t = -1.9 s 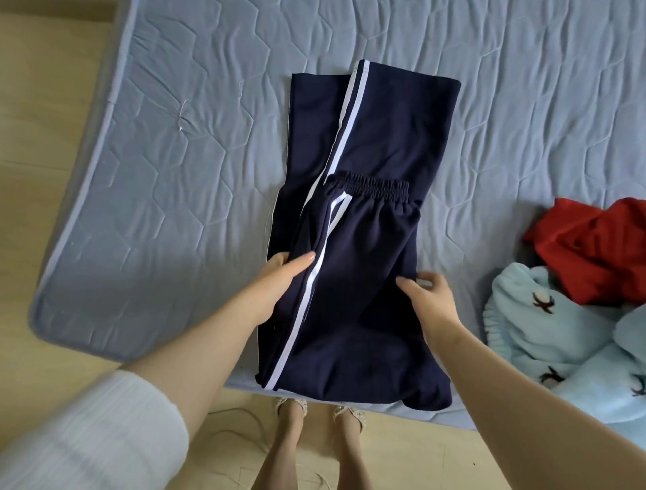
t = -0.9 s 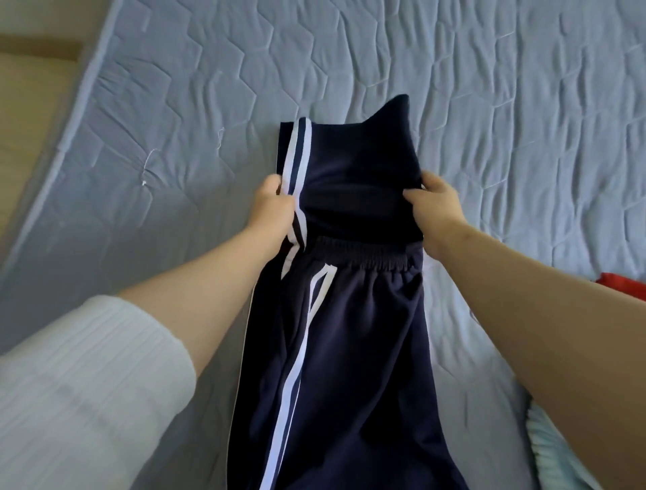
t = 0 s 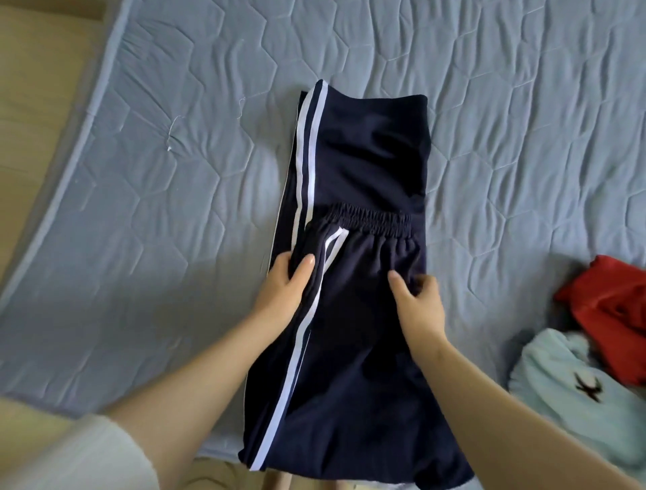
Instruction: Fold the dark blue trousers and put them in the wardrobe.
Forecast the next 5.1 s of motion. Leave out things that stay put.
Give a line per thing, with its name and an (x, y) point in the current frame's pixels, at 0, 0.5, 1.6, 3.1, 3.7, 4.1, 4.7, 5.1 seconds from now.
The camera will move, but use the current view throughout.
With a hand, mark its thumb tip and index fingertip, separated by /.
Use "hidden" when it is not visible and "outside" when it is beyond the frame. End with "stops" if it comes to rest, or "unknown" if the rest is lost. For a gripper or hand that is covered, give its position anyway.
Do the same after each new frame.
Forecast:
dark blue trousers with white stripes: (351, 293) (352, 295) (339, 329) (352, 277) outside (343, 441) (350, 327) (346, 337)
left hand: (312, 254)/(306, 256) (290, 449)/(292, 413) (263, 434)/(238, 404) (254, 393)/(279, 372) outside (265, 322)/(273, 296) (280, 340)/(263, 334) (282, 325)/(267, 316)
right hand: (392, 268)/(403, 278) (400, 439)/(417, 434) (379, 459)/(395, 440) (398, 424)/(372, 393) outside (476, 368)/(472, 366) (399, 369)/(422, 355) (383, 362)/(406, 359)

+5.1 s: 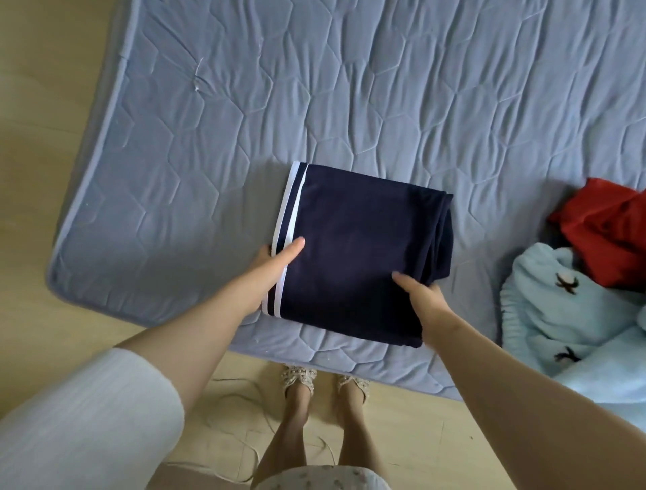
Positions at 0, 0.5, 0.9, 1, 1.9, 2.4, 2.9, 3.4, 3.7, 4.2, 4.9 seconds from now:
dark blue trousers with white stripes: (358, 253) (341, 263) (100, 55) hidden hidden hidden hidden hidden hidden hidden hidden
left hand: (303, 238)/(289, 238) (289, 263)/(292, 265) outside unknown
right hand: (390, 271)/(410, 276) (381, 253)/(392, 256) outside unknown

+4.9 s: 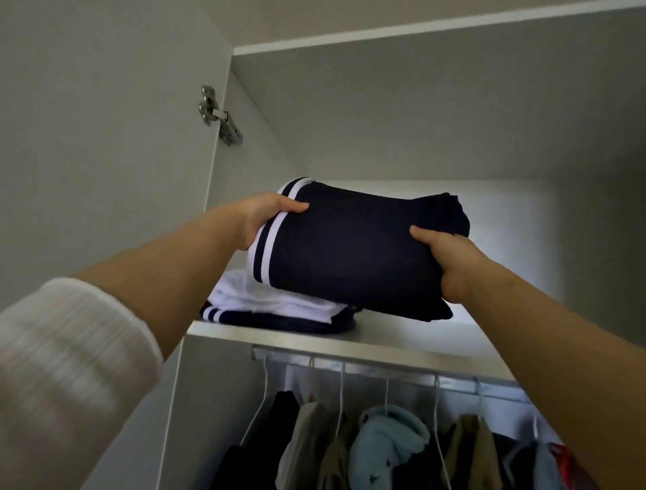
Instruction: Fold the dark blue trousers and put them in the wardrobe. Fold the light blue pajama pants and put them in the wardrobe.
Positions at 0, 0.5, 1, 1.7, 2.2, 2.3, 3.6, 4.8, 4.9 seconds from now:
dark blue trousers with white stripes: (356, 248) (294, 270) (290, 273) (294, 275) (294, 278) (289, 276) hidden hidden hidden
left hand: (308, 211)/(307, 226) (264, 249)/(255, 257) (266, 248)/(245, 250) (276, 252)/(272, 254) (276, 257)/(273, 260) (273, 245)/(272, 251) outside unknown
right hand: (403, 230)/(412, 232) (332, 259)/(329, 266) (328, 273)/(330, 276) (335, 272)/(337, 258) (354, 276)/(371, 262) (351, 266)/(348, 258) outside unknown

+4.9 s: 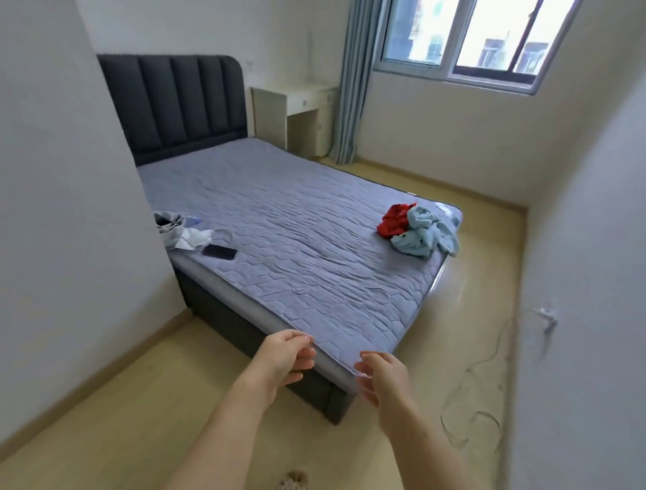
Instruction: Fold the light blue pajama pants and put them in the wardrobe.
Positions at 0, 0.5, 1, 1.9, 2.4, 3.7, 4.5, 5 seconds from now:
light blue fleece pajama pants: (427, 232) (427, 232) (427, 232) (427, 232) (427, 232) (423, 164) (419, 119) (419, 124)
left hand: (306, 335)/(316, 340) (378, 254)/(382, 257) (460, 225)/(465, 227) (445, 182)/(447, 182) (423, 199)/(426, 197) (416, 124)/(418, 121) (432, 104)/(413, 100) (408, 80)/(413, 81)
right hand: (361, 361)/(355, 356) (400, 277)/(397, 274) (487, 235)/(487, 231) (468, 191)/(468, 188) (446, 190)/(446, 189) (429, 146)/(419, 141) (433, 64)/(431, 63) (428, 100)/(422, 96)

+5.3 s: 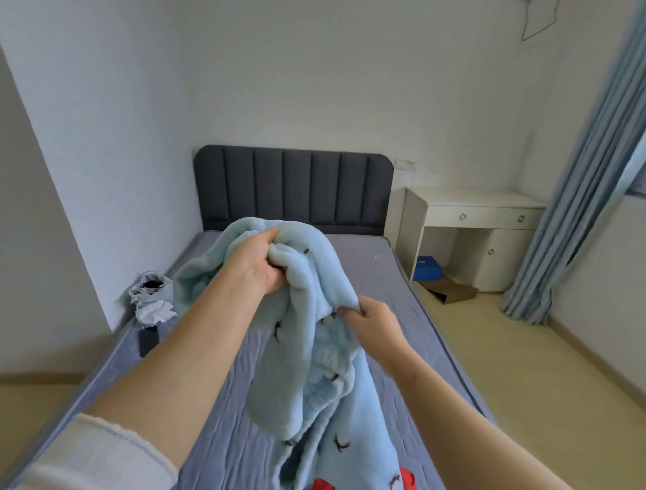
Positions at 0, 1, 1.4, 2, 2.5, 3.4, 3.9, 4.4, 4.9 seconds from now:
light blue fleece pajama pants: (313, 349) (340, 388) (311, 352) (260, 167) (264, 235) (281, 244) outside (217, 214) (276, 347)
left hand: (280, 229)/(291, 233) (344, 251)/(341, 253) (294, 196)/(290, 205) outside (197, 115)/(213, 115) (221, 147)/(229, 116) outside (150, 114)/(145, 101) (241, 255)/(220, 262)
right hand: (339, 305)/(343, 322) (351, 278)/(341, 297) (314, 303)/(323, 295) outside (280, 140)/(308, 139) (336, 125)/(359, 123) outside (287, 124)/(297, 115) (288, 265)/(302, 281)

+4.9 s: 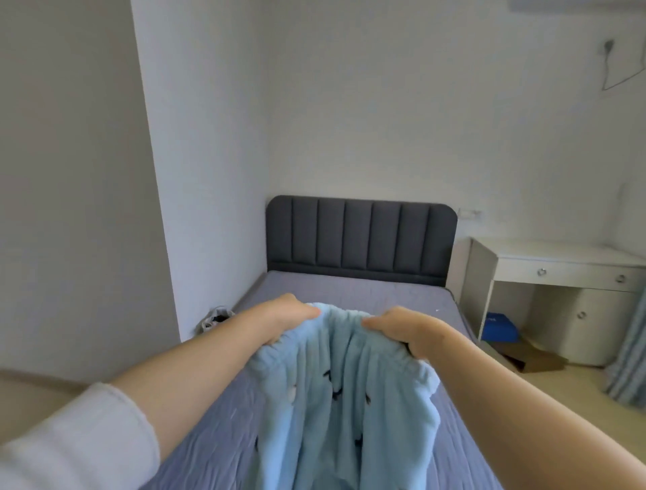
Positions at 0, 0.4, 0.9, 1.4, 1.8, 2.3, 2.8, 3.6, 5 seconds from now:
light blue fleece pajama pants: (343, 404) (331, 407) (285, 396) (237, 378) (264, 369) (272, 378) (259, 370) (219, 197) outside
left hand: (318, 308)/(297, 312) (337, 304)/(335, 310) (281, 319)/(294, 278) (217, 297)/(231, 274) (231, 259)/(240, 217) (205, 263)/(237, 256) (212, 284)/(211, 286) (161, 92)/(141, 88) (199, 451)/(200, 438)
right hand: (360, 322)/(372, 339) (350, 309)/(343, 313) (322, 300)/(312, 281) (280, 282)/(295, 268) (288, 291)/(291, 283) (332, 236)/(321, 235) (306, 280)/(311, 291) (281, 104)/(275, 94) (266, 463)/(272, 455)

